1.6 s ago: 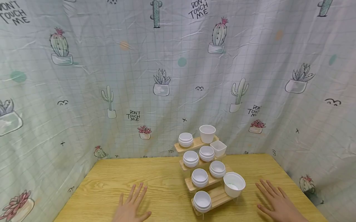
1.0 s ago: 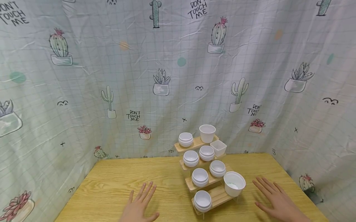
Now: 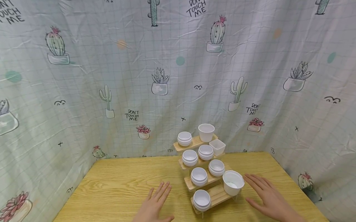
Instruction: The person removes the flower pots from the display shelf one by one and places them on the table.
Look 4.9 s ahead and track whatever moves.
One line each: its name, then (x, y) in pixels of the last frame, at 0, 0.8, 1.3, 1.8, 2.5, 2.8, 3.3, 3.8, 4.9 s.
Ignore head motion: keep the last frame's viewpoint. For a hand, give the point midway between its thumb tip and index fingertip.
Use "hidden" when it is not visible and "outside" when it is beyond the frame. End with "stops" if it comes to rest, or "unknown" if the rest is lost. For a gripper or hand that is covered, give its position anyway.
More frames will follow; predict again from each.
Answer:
white tapered flower pot: (233, 183) (233, 183) (233, 183) (233, 182) (232, 181) (233, 181) (234, 182) (238, 184) (253, 175)
left hand: (172, 202) (193, 199) (195, 197) (196, 197) unknown
right hand: (244, 188) (233, 184) (228, 182) (226, 181) (225, 180) (225, 180) (228, 181) (232, 182) (247, 173)

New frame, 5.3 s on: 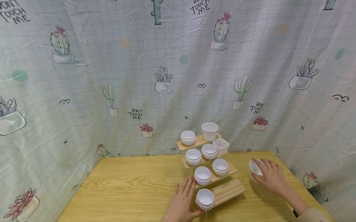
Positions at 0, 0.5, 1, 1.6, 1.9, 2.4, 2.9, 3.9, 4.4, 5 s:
white tapered flower pot: (258, 169) (254, 163) (250, 160) (249, 157) (248, 157) (247, 157) (244, 159) stops
right hand: (252, 167) (248, 161) (244, 157) (243, 155) (242, 154) (241, 155) (239, 156) (239, 158) (242, 160) (241, 164)

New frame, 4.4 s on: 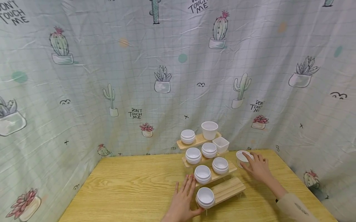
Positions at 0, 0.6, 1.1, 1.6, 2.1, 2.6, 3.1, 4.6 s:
right hand: (241, 159) (241, 162) (239, 167) (233, 176) (224, 186) (210, 197) (201, 201) (197, 199)

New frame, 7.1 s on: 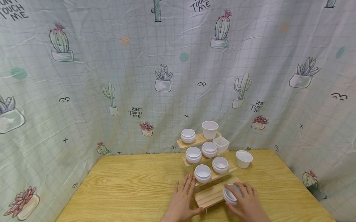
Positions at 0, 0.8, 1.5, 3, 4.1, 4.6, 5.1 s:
white round ridged flower pot: (232, 194) (245, 183) (250, 173) (264, 161) (263, 160) (260, 161) (260, 162)
right hand: (224, 195) (238, 184) (243, 173) (258, 161) (257, 159) (255, 160) (254, 161)

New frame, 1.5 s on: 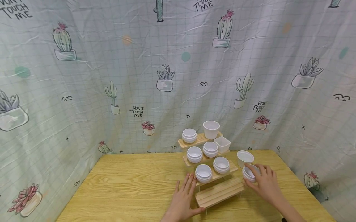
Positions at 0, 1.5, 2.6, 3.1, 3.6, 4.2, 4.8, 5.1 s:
white round ridged flower pot: (251, 173) (265, 162) (265, 161) (262, 162) stops
right hand: (245, 174) (259, 161) (259, 159) (256, 160) (255, 162) stops

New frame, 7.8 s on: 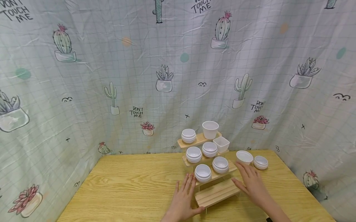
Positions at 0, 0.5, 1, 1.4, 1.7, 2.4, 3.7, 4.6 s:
white round ridged flower pot: (220, 165) (220, 165) (220, 165) (220, 165) (220, 165) (221, 166) (233, 170) (248, 174)
right hand: (232, 171) (222, 168) (216, 167) (214, 166) (214, 165) (215, 166) (225, 171) (238, 174)

